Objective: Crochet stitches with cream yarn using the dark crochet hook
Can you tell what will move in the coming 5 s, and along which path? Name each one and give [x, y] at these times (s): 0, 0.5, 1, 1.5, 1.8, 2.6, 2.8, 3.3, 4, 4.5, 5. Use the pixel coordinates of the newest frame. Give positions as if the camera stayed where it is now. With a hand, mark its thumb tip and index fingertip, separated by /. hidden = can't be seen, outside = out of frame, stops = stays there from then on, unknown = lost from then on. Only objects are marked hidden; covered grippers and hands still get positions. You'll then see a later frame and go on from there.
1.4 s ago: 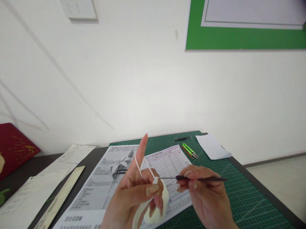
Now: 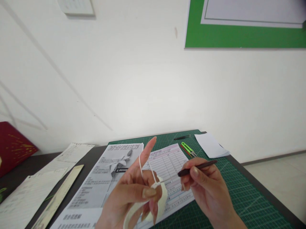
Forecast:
dark-handled crochet hook: [188, 171] [188, 171] [189, 171] [190, 174] [189, 173] [187, 169] [187, 167] [184, 166] [182, 167] [183, 168] [190, 169]
cream crochet strip with working yarn: [142, 201] [147, 201] [145, 204] [140, 203] [142, 207] [155, 202] [157, 201] [161, 188] [160, 187] [157, 185] [157, 182]
left hand: [152, 192]/[154, 142] [158, 189]/[149, 141] [153, 195]/[159, 144] [150, 197]/[168, 148] [152, 198]/[163, 147] [163, 186]/[147, 143] [163, 186]/[150, 145] [155, 182]/[146, 154] [153, 184]/[139, 163] [158, 183]/[161, 175] [153, 180]/[152, 159]
right hand: [192, 170]/[190, 168] [192, 170]/[189, 167] [191, 171]/[190, 170] [194, 176]/[194, 176] [193, 174]/[191, 171] [188, 166]/[185, 166] [186, 161]/[184, 162] [185, 160]/[183, 165] [183, 159]/[179, 168] [185, 159]/[181, 169] [191, 162]/[188, 170]

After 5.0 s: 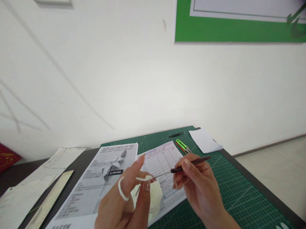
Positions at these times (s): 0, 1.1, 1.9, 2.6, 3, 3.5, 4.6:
dark-handled crochet hook: [182, 168] [192, 173] [173, 170] [172, 169] [171, 169] [171, 163] [171, 166]
cream crochet strip with working yarn: [147, 186] hidden [145, 201] [149, 204] [149, 205] [150, 181] [157, 182]
right hand: [182, 161]/[180, 169] [189, 172]/[187, 172] [175, 168]/[171, 166] [174, 166]/[171, 166] [172, 162]/[170, 165] [173, 158]/[169, 160] [162, 169]/[162, 166]

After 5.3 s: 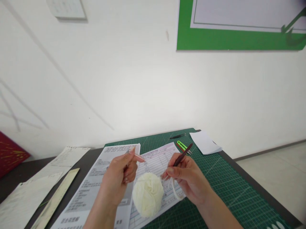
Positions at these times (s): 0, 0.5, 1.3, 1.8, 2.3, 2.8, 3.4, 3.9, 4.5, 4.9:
dark-handled crochet hook: [178, 160] [180, 157] [172, 164] [175, 161] [177, 163] [174, 160] [172, 159] [174, 163] [172, 158] [170, 158]
cream crochet strip with working yarn: [174, 188] [186, 190] [177, 192] [170, 186] [163, 178] [161, 176] [161, 174] [161, 179] [163, 175] [163, 175]
left hand: [135, 148]/[140, 158] [131, 156]/[131, 154] [153, 169]/[155, 177] [161, 183]/[163, 149] [166, 169]/[159, 148] [162, 166]/[148, 142] [163, 168]/[147, 143] [166, 167]/[153, 145] [164, 165]/[151, 144] [165, 166]/[153, 146]
right hand: [166, 172]/[172, 168] [168, 178]/[172, 172] [161, 180]/[166, 175] [165, 169]/[168, 167] [177, 155]/[167, 161] [173, 158]/[169, 157] [172, 158]/[170, 155] [170, 163]/[170, 160] [173, 154]/[169, 156] [171, 154]/[167, 156]

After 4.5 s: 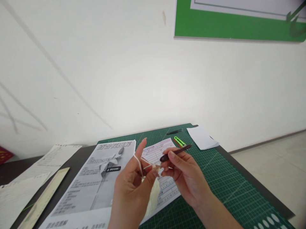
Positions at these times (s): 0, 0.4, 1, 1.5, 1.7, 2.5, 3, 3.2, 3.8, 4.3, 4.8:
dark-handled crochet hook: [168, 156] [166, 156] [168, 156] [175, 193] [178, 174] [177, 169] [177, 163] [176, 160] [185, 180] [175, 157] [178, 156]
cream crochet strip with working yarn: [158, 175] [158, 176] [158, 176] [152, 179] [151, 179] [154, 179] [158, 177] [159, 177] [153, 178] [158, 182] [160, 183]
left hand: [159, 165]/[145, 142] [160, 166]/[148, 144] [159, 166]/[146, 148] [157, 164]/[138, 143] [157, 165]/[137, 143] [158, 168]/[139, 141] [161, 169]/[152, 160] [160, 169]/[150, 153] [156, 166]/[124, 142] [162, 168]/[136, 139] [166, 172]/[141, 142]
right hand: [170, 152]/[165, 154] [167, 152]/[163, 154] [169, 154]/[167, 153] [164, 183]/[158, 176] [164, 175]/[165, 172] [167, 171]/[169, 168] [170, 160]/[172, 161] [173, 155]/[173, 162] [171, 176]/[173, 173] [175, 149]/[173, 158] [181, 145]/[176, 154]

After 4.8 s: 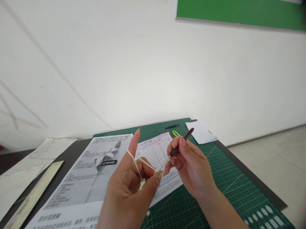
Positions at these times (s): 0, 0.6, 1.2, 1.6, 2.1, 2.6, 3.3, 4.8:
dark-handled crochet hook: [176, 149] [180, 151] [172, 152] [169, 153] [182, 149] [194, 156] [209, 181] [182, 187]
cream crochet strip with working yarn: [156, 178] [155, 179] [152, 183] [154, 186] [156, 179] [155, 177] [153, 174] [150, 174]
left hand: [162, 167]/[136, 135] [162, 167]/[135, 136] [160, 165]/[135, 136] [163, 169]/[141, 136] [163, 169]/[144, 138] [163, 169]/[143, 138] [159, 167]/[140, 138] [155, 162]/[128, 136]
right hand: [180, 139]/[174, 148] [183, 141]/[177, 151] [176, 146]/[172, 149] [173, 142]/[171, 151] [186, 142]/[180, 152] [193, 159]/[182, 163] [186, 181]/[176, 179] [172, 189]/[165, 186]

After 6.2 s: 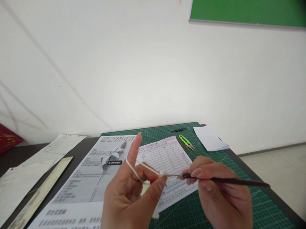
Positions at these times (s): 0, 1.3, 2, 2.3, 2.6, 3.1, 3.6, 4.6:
dark-handled crochet hook: [213, 179] [190, 160] [193, 198] [196, 185] [194, 174] [197, 170] [199, 171] [181, 164]
cream crochet strip with working yarn: [159, 182] [164, 185] [160, 198] [150, 205] [150, 204] [151, 207] [150, 210] [162, 190]
left hand: [165, 172]/[138, 139] [172, 175]/[153, 142] [169, 169]/[149, 140] [170, 179]/[154, 144] [168, 181]/[149, 140] [170, 187]/[149, 140] [169, 193]/[155, 143] [173, 175]/[158, 143]
right hand: [204, 182]/[200, 178] [189, 157]/[187, 158] [179, 191]/[180, 181] [182, 188]/[188, 184] [193, 176]/[195, 172] [200, 172]/[200, 169] [202, 172]/[202, 172] [184, 160]/[181, 159]

